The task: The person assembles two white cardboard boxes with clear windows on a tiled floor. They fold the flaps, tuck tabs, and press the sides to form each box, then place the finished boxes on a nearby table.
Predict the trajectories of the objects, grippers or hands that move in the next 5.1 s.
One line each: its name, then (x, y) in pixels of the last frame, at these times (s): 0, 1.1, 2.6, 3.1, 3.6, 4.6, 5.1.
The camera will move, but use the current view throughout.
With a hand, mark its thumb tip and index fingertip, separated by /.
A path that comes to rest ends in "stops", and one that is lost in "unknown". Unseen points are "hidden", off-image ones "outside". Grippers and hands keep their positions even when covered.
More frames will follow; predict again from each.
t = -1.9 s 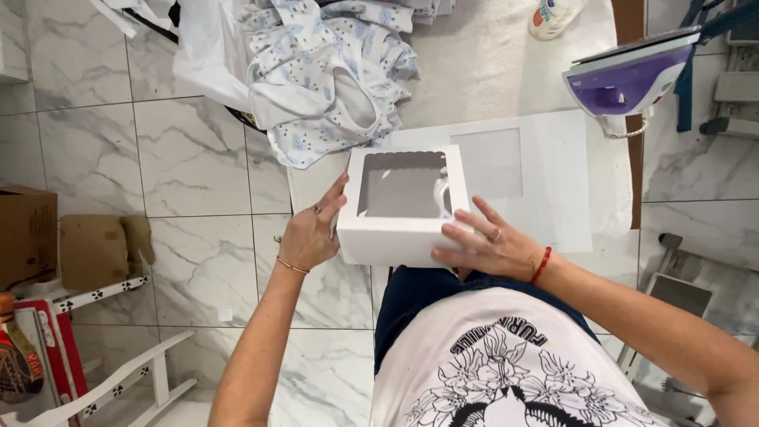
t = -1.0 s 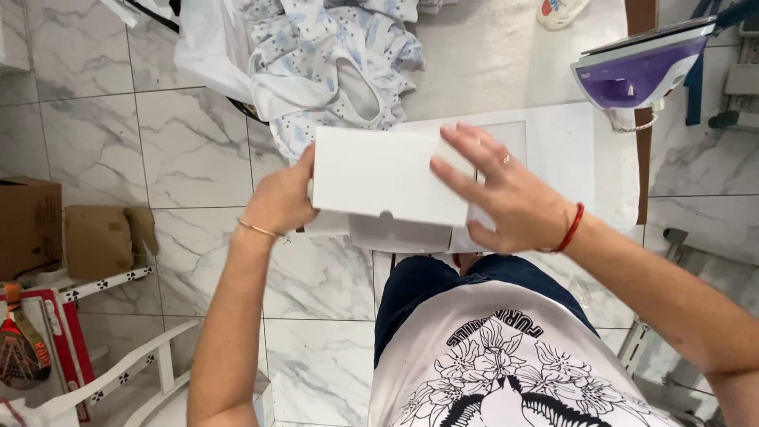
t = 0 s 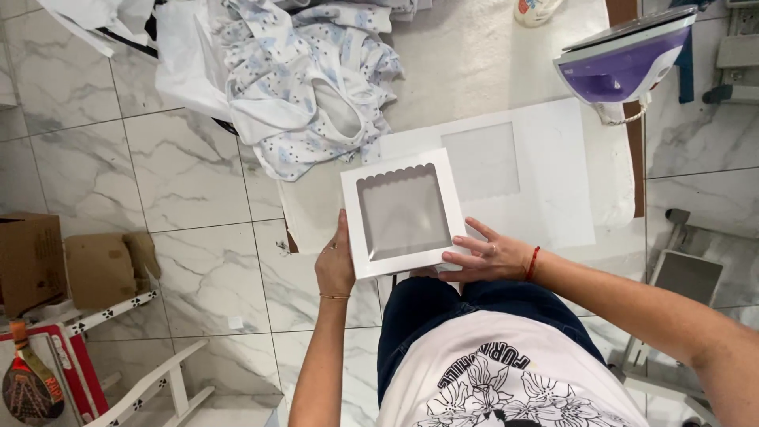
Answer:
white cardboard window box: (403, 213) (404, 217) (499, 192) hidden hidden outside hidden
white cardboard window box: hidden outside outside (484, 120) outside outside hidden
left hand: (347, 245)/(340, 214) (360, 244)/(358, 230) outside (479, 197)/(505, 183) (433, 94)/(477, 85) (375, 81)/(356, 38) (410, 244)/(399, 231)
right hand: (477, 244)/(435, 279) (469, 235)/(471, 202) (558, 225)/(538, 212) (530, 176)/(516, 162) (529, 62)/(521, 40) (505, 41)/(502, 29) (565, 198)/(592, 180)

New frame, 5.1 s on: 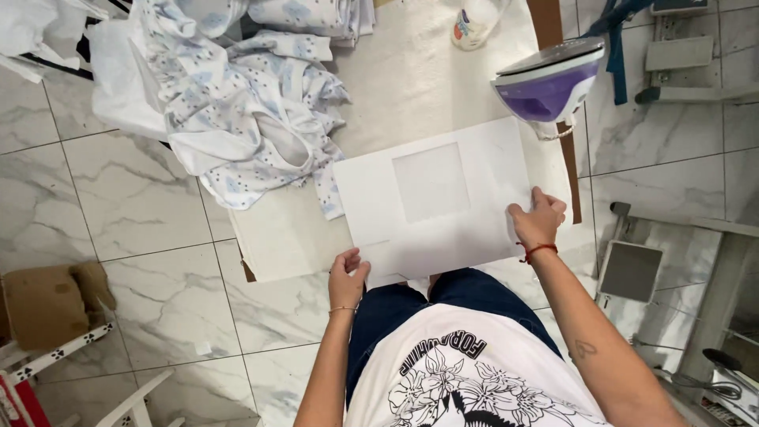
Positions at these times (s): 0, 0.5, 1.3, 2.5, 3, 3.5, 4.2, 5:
white foldable box blank with window: (434, 202) (431, 197) (438, 211) (402, 181) (391, 179) (392, 188) (392, 193) (392, 173)
left hand: (368, 264)/(357, 251) (363, 258)/(345, 242) (362, 267)/(354, 256) (308, 271)/(319, 245) (385, 285)/(374, 250) (388, 289)/(381, 289) (406, 300)/(388, 306) (397, 282)/(399, 277)
right hand: (510, 210)/(533, 191) (522, 197)/(539, 189) (555, 224)/(554, 204) (520, 199)/(534, 154) (472, 253)/(475, 225) (472, 260)/(490, 250) (465, 273)/(467, 252) (501, 216)/(516, 201)

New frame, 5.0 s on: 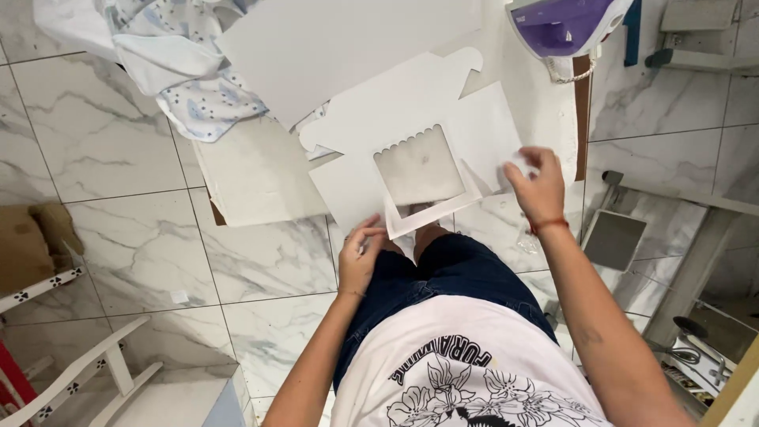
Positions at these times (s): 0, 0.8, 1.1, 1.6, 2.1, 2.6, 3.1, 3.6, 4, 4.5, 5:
white foldable box blank with window: (385, 109) (380, 103) (376, 111) (383, 111) (385, 103) (382, 95) (411, 101) (352, 145) (328, 117) (396, 90) (409, 95)
left hand: (383, 234)/(386, 230) (480, 244)/(494, 237) (391, 220)/(382, 201) (426, 235)/(383, 207) (458, 183)/(412, 172) (470, 213)/(416, 197) (375, 156)/(349, 88) (261, 147)/(243, 145) (254, 174)/(236, 167) (357, 161)/(321, 136) (401, 170)/(389, 140)
right hand: (504, 167)/(522, 151) (447, 195)/(461, 149) (434, 198)/(440, 166) (415, 225)/(420, 159) (479, 168)/(479, 149) (460, 168)/(481, 160) (593, 155)/(581, 154) unknown

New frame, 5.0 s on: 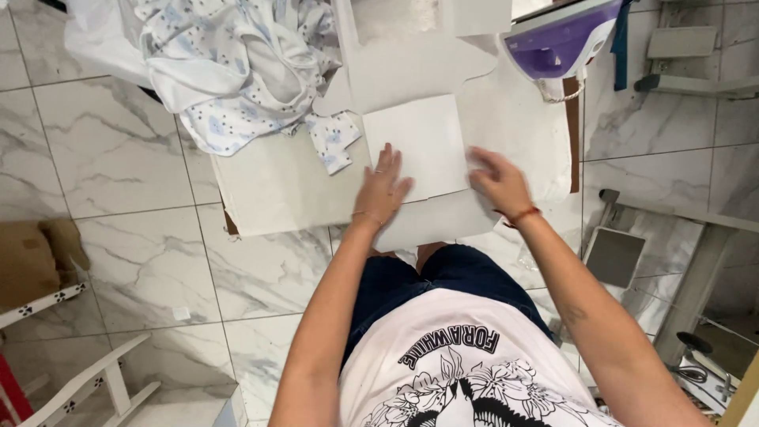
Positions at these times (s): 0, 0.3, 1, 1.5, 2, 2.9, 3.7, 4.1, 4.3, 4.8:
left hand: (406, 181)/(394, 154) (371, 241)/(360, 242) (406, 222)/(416, 208) (381, 191)/(376, 178) (383, 171)/(362, 150) (502, 161)/(495, 109) (461, 170)/(469, 128) (321, 190)/(340, 153) (344, 189)/(357, 183) (398, 164)/(402, 157)
right hand: (473, 179)/(474, 155) (493, 216)/(504, 216) (471, 210)/(458, 201) (456, 145)/(449, 147) (480, 129)/(496, 113) (477, 221)/(483, 208) (478, 160)/(482, 168) (372, 207)/(399, 199) (375, 222)/(380, 219) (407, 207)/(414, 213)

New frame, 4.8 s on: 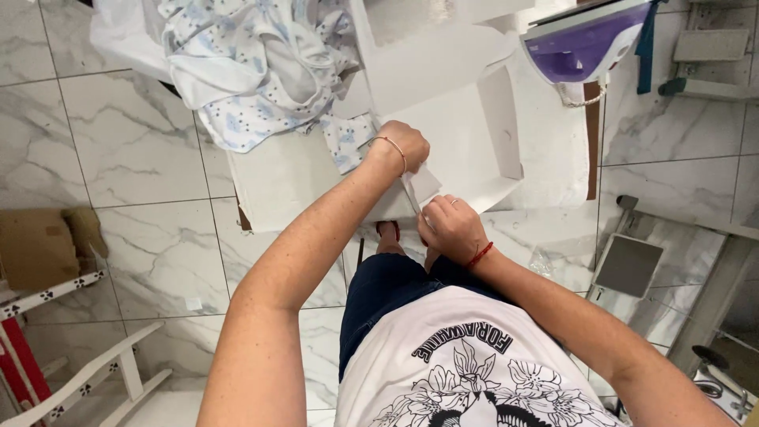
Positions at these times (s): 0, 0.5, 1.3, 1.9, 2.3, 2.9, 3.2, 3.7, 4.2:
white foldable box blank with window: (439, 107) (442, 102) (407, 126) (399, 145) (401, 143) (394, 147) (391, 144) (397, 156) (394, 168)
left hand: (412, 169)/(416, 161) (423, 181)/(419, 172) (424, 166)/(429, 154) (321, 153)/(320, 151) (392, 170)/(361, 149) (457, 191)/(424, 164) (417, 197)/(418, 198) (416, 192)/(416, 192) (430, 200)/(419, 194)
right hand: (420, 213)/(427, 219) (424, 207)/(420, 203) (492, 132)/(502, 123) (458, 153)/(465, 146) (434, 152)/(458, 138) (456, 138)/(457, 137) (438, 143)/(442, 144) (437, 182)/(447, 158) (426, 192)/(444, 185)

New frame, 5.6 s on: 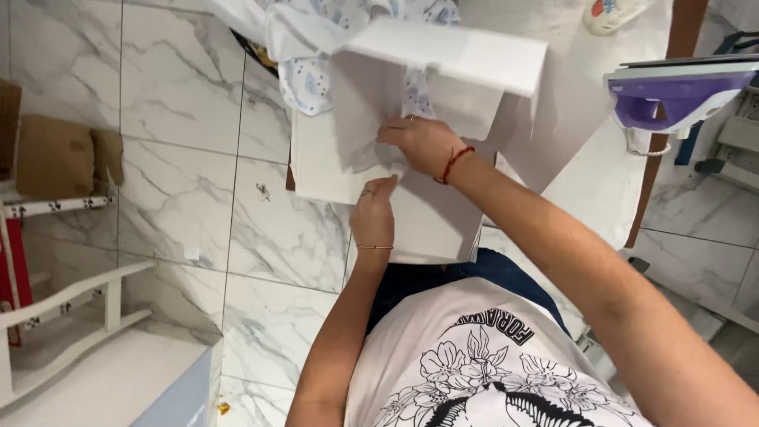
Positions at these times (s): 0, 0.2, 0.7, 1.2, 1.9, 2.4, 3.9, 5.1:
white foldable box blank with window: (439, 148) (453, 143) (466, 158) (473, 161) (470, 171) (490, 169) (490, 155) (474, 150)
left hand: (388, 196)/(393, 179) (392, 205)/(403, 184) (388, 204)/(390, 210) (397, 214)/(377, 204) (432, 149)/(434, 163) (454, 153)/(447, 169) (561, 200)/(578, 143) (518, 166)/(524, 160)
right hand: (403, 143)/(385, 140) (392, 141)/(385, 147) (398, 168)/(402, 174) (392, 198)/(393, 199) (526, 93)/(474, 111) (471, 126)/(467, 143) (587, 100)/(608, 118) (594, 79)/(587, 75)

